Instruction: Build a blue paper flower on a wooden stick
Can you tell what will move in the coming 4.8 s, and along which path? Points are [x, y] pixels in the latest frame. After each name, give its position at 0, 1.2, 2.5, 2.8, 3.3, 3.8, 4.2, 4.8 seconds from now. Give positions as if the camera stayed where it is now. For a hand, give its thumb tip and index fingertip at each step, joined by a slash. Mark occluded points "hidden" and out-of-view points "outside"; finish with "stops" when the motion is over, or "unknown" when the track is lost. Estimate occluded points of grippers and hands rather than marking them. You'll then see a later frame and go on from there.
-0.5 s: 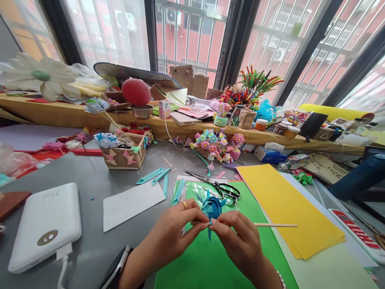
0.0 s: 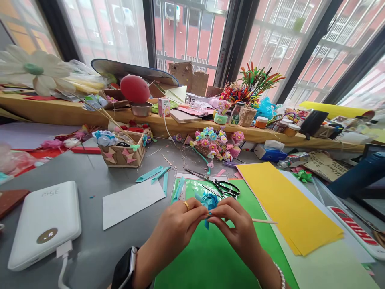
blue paper flower: [209, 202] [210, 202] [206, 208] [206, 208] [204, 209] [207, 214] [206, 214] [207, 218]
wooden stick: [241, 219] [234, 217] [229, 219] [230, 220] [230, 221] [237, 228] [236, 228] [235, 230]
left hand: [204, 213]/[210, 216] [207, 222]/[212, 217] [207, 213]/[209, 195] [206, 215]/[209, 197] [205, 218]/[209, 199] [206, 223]/[211, 205] [206, 224]/[212, 206] [206, 229]/[212, 208]
right hand: [212, 216]/[210, 216] [211, 215]/[211, 219] [214, 223]/[215, 227] [214, 221]/[214, 225] [212, 223]/[211, 227] [215, 233]/[211, 233] [214, 234]/[212, 233] [214, 236]/[210, 238]

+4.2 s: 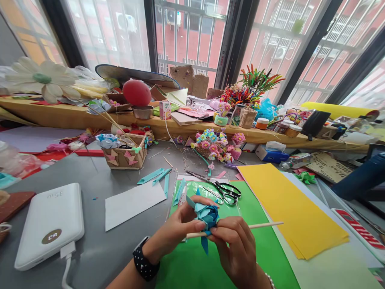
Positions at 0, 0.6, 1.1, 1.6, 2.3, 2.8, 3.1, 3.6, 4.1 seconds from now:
blue paper flower: [206, 215] [207, 218] [208, 218] [203, 212] [199, 208] [201, 208] [204, 209] [200, 203] [208, 201]
wooden stick: [236, 229] [235, 232] [238, 232] [241, 234] [235, 229] [239, 228] [242, 226] [239, 228] [243, 222]
left hand: [206, 225]/[212, 207] [205, 230]/[212, 209] [204, 232]/[213, 210] [198, 221]/[207, 197] [189, 216]/[201, 194] [190, 201]/[202, 188] [191, 195]/[193, 175] [197, 191]/[196, 190] [199, 195]/[194, 200]
right hand: [214, 235]/[212, 234] [214, 237]/[210, 239] [213, 239]/[210, 238] [212, 247]/[222, 226] [206, 236]/[213, 224] [219, 220]/[217, 217] [221, 216]/[221, 215] [220, 217]/[216, 213] [230, 212]/[225, 213]

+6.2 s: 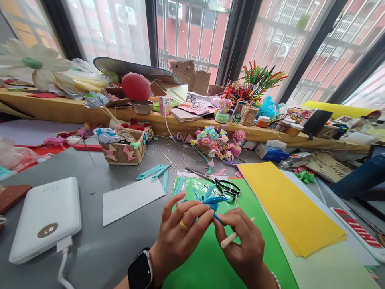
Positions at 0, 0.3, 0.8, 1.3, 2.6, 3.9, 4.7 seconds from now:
blue paper flower: [209, 202] [208, 202] [209, 203] [215, 205] [215, 265] [214, 259] [209, 242]
left hand: [206, 217]/[212, 215] [208, 219]/[211, 218] [206, 216]/[211, 218] [205, 218]/[212, 218] [216, 243]/[211, 239] [212, 230]/[207, 236] [207, 222]/[206, 227]
right hand: [217, 220]/[217, 223] [217, 220]/[216, 223] [215, 221]/[214, 222] [222, 217]/[214, 210] [215, 237]/[220, 234] [215, 231]/[218, 230] [218, 228]/[215, 228]

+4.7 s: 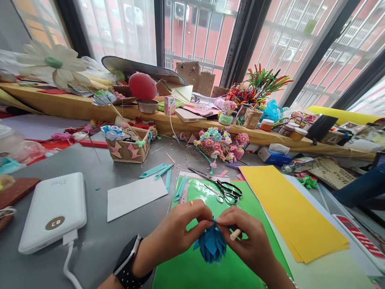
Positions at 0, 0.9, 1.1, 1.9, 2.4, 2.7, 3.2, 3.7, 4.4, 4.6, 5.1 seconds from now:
blue paper flower: [212, 242] [212, 236] [214, 239] [212, 234] [214, 236] [212, 232] [212, 232] [207, 234] [209, 219] stops
wooden stick: [236, 234] [230, 223] [231, 222] [231, 219] [235, 220] [231, 215] [234, 221] [235, 223] [239, 214] [236, 215] [232, 215]
left hand: [209, 223]/[209, 228] [208, 218]/[208, 221] [209, 221]/[209, 221] [207, 216]/[209, 223] [210, 220]/[209, 222] [208, 218]/[209, 220] [209, 217]/[208, 221] [206, 220]/[205, 223] [218, 240]/[216, 209] [218, 240]/[216, 209] [221, 237]/[216, 210]
right hand: [221, 229]/[218, 229] [219, 221]/[217, 222] [220, 221]/[217, 221] [219, 220]/[219, 223] [221, 219]/[220, 227] [221, 218]/[217, 218] [224, 219]/[218, 221] [221, 221]/[210, 219] [225, 213]/[219, 211] [224, 214]/[216, 209] [224, 214]/[216, 210]

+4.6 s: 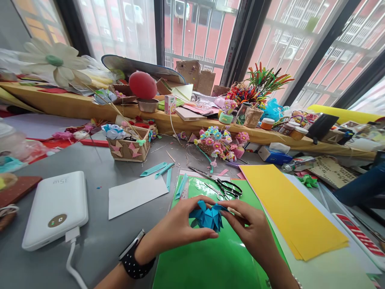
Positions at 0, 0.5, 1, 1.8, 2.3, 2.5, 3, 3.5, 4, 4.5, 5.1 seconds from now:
blue paper flower: [209, 218] [209, 217] [209, 217] [206, 231] [206, 235] [206, 234] [208, 234] [205, 228] [205, 230] [207, 230] [215, 211]
wooden stick: [236, 214] [232, 213] [229, 212] [233, 230] [230, 226] [229, 224] [230, 222] [236, 233] [236, 238] [227, 223] [239, 211]
left hand: [218, 237]/[217, 208] [221, 235]/[216, 208] [220, 235]/[217, 207] [210, 202]/[208, 213] [214, 213]/[207, 218] [214, 214]/[207, 219] [217, 216]/[209, 220] [213, 208]/[205, 213] [214, 210]/[206, 213] [214, 209]/[208, 216] [222, 231]/[217, 201]
right hand: [224, 212]/[216, 207] [225, 212]/[216, 208] [222, 213]/[212, 206] [223, 221]/[213, 219] [223, 225]/[211, 220] [222, 222]/[211, 221] [223, 223]/[213, 224] [221, 220]/[212, 217] [221, 222]/[212, 220] [223, 220]/[210, 216] [229, 209]/[221, 200]

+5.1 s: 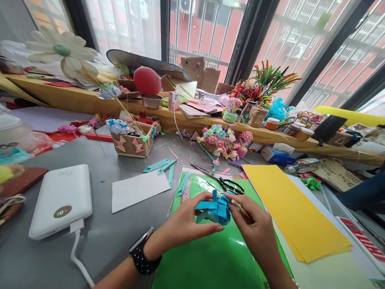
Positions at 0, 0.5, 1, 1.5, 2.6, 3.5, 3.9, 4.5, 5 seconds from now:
blue paper flower: [217, 210] [217, 211] [217, 211] [217, 210] [215, 212] [211, 213] [209, 229] [213, 203] [207, 194]
wooden stick: [241, 210] [242, 210] [242, 213] [242, 213] [235, 210] [240, 219] [235, 229] [243, 218] [240, 201]
left hand: [224, 230]/[219, 199] [221, 230]/[217, 197] [220, 231]/[216, 200] [221, 229]/[216, 199] [221, 230]/[215, 200] [213, 207]/[210, 198] [212, 223]/[216, 210] [211, 231]/[208, 175] [213, 211]/[202, 171]
right hand: [231, 208]/[223, 199] [231, 206]/[222, 198] [232, 207]/[222, 202] [230, 209]/[222, 201] [230, 210]/[218, 202] [224, 216]/[222, 215] [215, 239]/[221, 238] [222, 217]/[223, 214] [242, 208]/[226, 197]

